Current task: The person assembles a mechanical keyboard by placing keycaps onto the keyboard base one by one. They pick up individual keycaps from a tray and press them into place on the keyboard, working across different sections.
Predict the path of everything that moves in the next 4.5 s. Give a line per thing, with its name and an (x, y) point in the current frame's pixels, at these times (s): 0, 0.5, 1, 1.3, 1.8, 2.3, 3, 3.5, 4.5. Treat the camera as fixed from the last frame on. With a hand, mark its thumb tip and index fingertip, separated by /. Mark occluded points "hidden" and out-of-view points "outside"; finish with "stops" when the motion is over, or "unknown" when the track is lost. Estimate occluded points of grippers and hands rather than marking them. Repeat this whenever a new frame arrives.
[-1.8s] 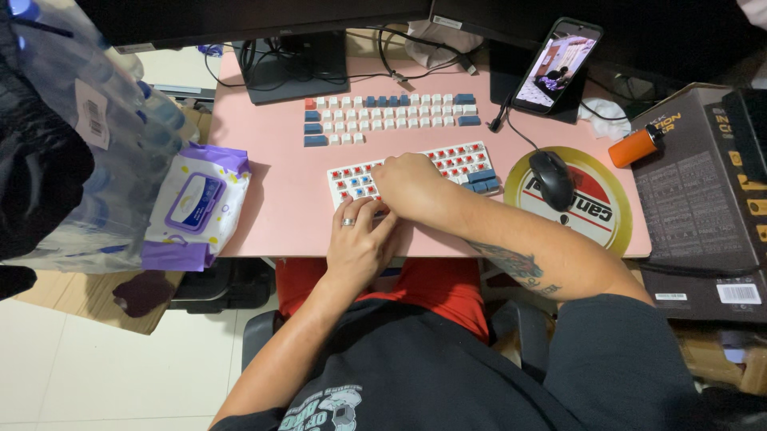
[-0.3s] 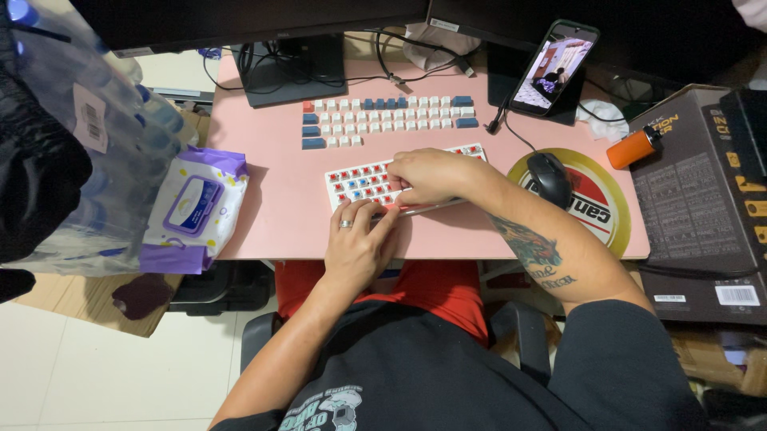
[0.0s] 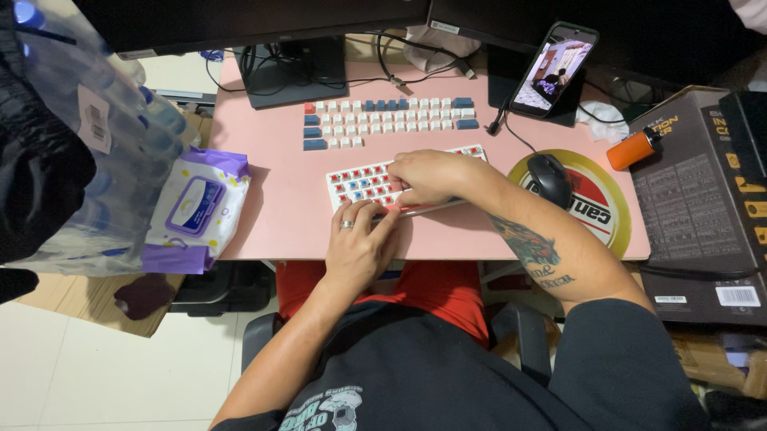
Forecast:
white keycap: hidden hidden (397, 194) (394, 171) (366, 140) stops
left hand: (393, 232)/(396, 206) (394, 232)/(395, 208) (392, 233)/(395, 206) (393, 234)/(395, 205) (392, 235)/(392, 204) (392, 234)/(392, 205) (392, 234)/(393, 206) (393, 235)/(393, 206) (370, 225)/(344, 170)
right hand: (401, 208)/(403, 191) (401, 207)/(408, 192) (403, 204)/(401, 190) (397, 179)/(396, 170) (368, 145)/(374, 138) (366, 144)/(372, 136) (371, 142)/(374, 137) (378, 141)/(378, 133) (413, 204)/(407, 186)

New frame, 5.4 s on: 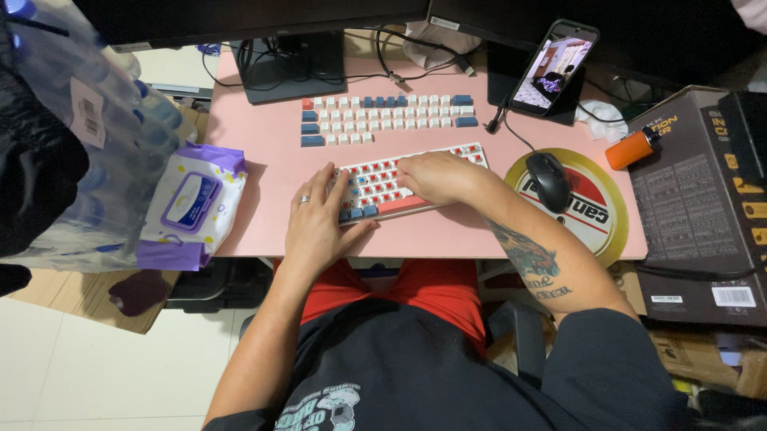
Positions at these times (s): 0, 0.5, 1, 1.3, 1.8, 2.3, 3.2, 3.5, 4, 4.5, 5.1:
left hand: (371, 226)/(343, 171) (372, 225)/(343, 170) (372, 224)/(344, 169) (372, 224)/(343, 169) (374, 225)/(345, 170) (374, 223)/(346, 168) (374, 227)/(343, 171) (373, 228)/(342, 173) (372, 226)/(342, 172) (372, 226)/(350, 175) (388, 226)/(396, 198)
right hand: (400, 180)/(406, 180) (406, 196)/(415, 185) (405, 185)/(403, 177) (406, 180)/(406, 173) (411, 184)/(408, 173) (395, 177)/(394, 162) (403, 186)/(397, 168) (402, 189)/(397, 167) (402, 188)/(398, 167) (406, 195)/(409, 188) (402, 202)/(402, 191)

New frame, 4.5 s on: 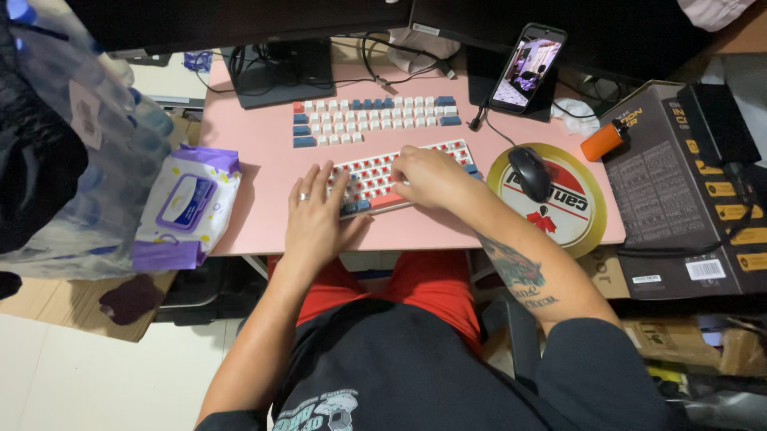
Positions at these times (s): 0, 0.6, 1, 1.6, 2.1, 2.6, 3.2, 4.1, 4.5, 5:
white keycap: hidden hidden (394, 185) (395, 183) (395, 183) (394, 185) (395, 183) (395, 184) (393, 186) (402, 146)
left hand: (367, 219)/(345, 171) (383, 218)/(389, 190) (386, 220)/(390, 193) (386, 219)/(390, 191) (386, 221)/(389, 191) (387, 223)/(389, 193) (383, 222)/(386, 190) (384, 219)/(387, 188) (382, 221)/(384, 187) (387, 218)/(391, 189)
right hand: (398, 189)/(401, 183) (394, 195)/(394, 185) (396, 198)/(396, 188) (400, 194)/(395, 186) (397, 192)/(397, 186) (396, 197)/(397, 187) (394, 197)/(396, 185) (393, 196)/(394, 184) (391, 195)/(392, 183) (401, 155)/(403, 147)

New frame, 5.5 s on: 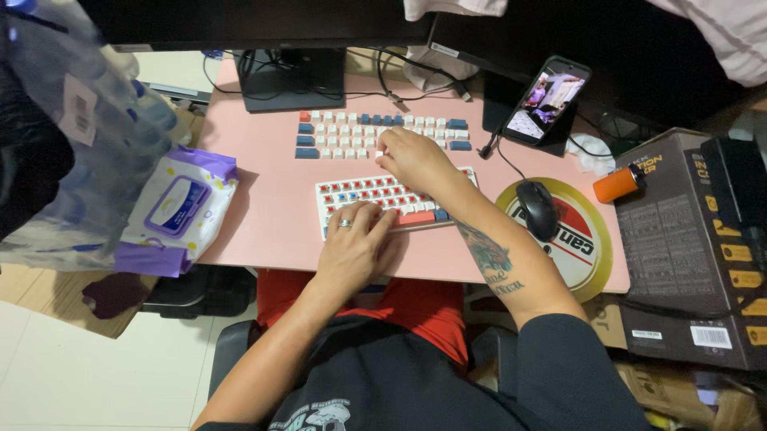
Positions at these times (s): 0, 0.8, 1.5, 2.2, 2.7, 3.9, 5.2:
left hand: (396, 240)/(393, 210) (396, 241)/(391, 212) (381, 234)/(379, 206) (377, 241)/(373, 211) (376, 239)/(371, 209) (369, 237)/(369, 218) (398, 233)/(392, 209)
right hand: (379, 162)/(384, 149) (372, 158)/(378, 146) (426, 199)/(436, 176) (404, 231)/(406, 211) (406, 232)/(406, 211) (410, 234)/(408, 212) (404, 232)/(403, 207)

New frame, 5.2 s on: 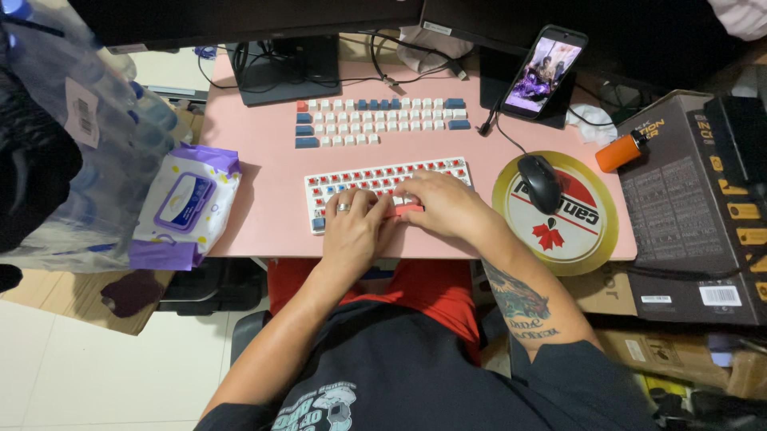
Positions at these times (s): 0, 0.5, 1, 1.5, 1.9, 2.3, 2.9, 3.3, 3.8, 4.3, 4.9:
white keycap: (398, 200) (398, 200) (398, 200) (394, 193) (394, 192) (394, 193) (394, 192) (395, 192) (399, 199) (388, 144) (386, 138)
right hand: (401, 218)/(399, 193) (410, 222)/(401, 197) (401, 213)/(398, 184) (398, 200)/(399, 187) (397, 199)/(398, 187) (397, 199)/(397, 187) (393, 202)/(398, 187) (394, 204)/(403, 189) (400, 208)/(402, 195) (389, 145)/(391, 139) (388, 141)/(389, 135)

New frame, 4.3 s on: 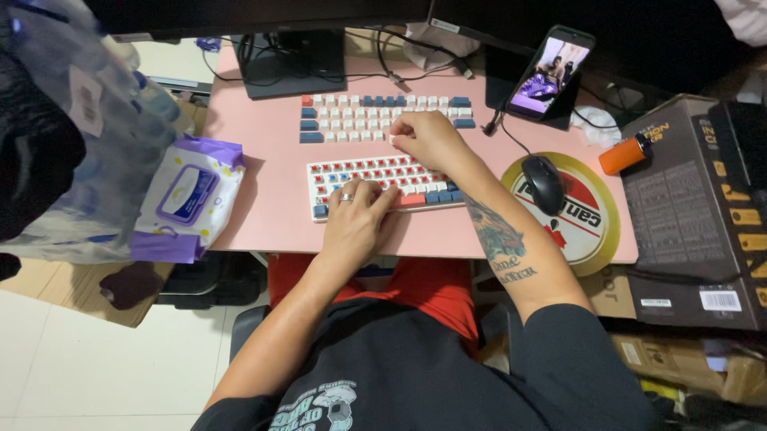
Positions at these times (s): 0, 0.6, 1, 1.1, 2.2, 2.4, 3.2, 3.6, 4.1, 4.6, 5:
left hand: (393, 212)/(394, 188) (393, 211)/(394, 189) (394, 212)/(394, 189) (393, 212)/(393, 189) (394, 214)/(394, 190) (395, 213)/(394, 190) (400, 222)/(411, 198) (402, 218)/(408, 196) stops
right hand: (394, 142)/(396, 136) (393, 137)/(393, 131) (392, 137)/(391, 130) (392, 137)/(392, 129) (399, 128)/(396, 121) (397, 130)/(396, 125) (416, 196)/(414, 181) (417, 197)/(417, 183) (411, 180)/(416, 180) (407, 177)/(412, 171) (406, 175)/(411, 168)

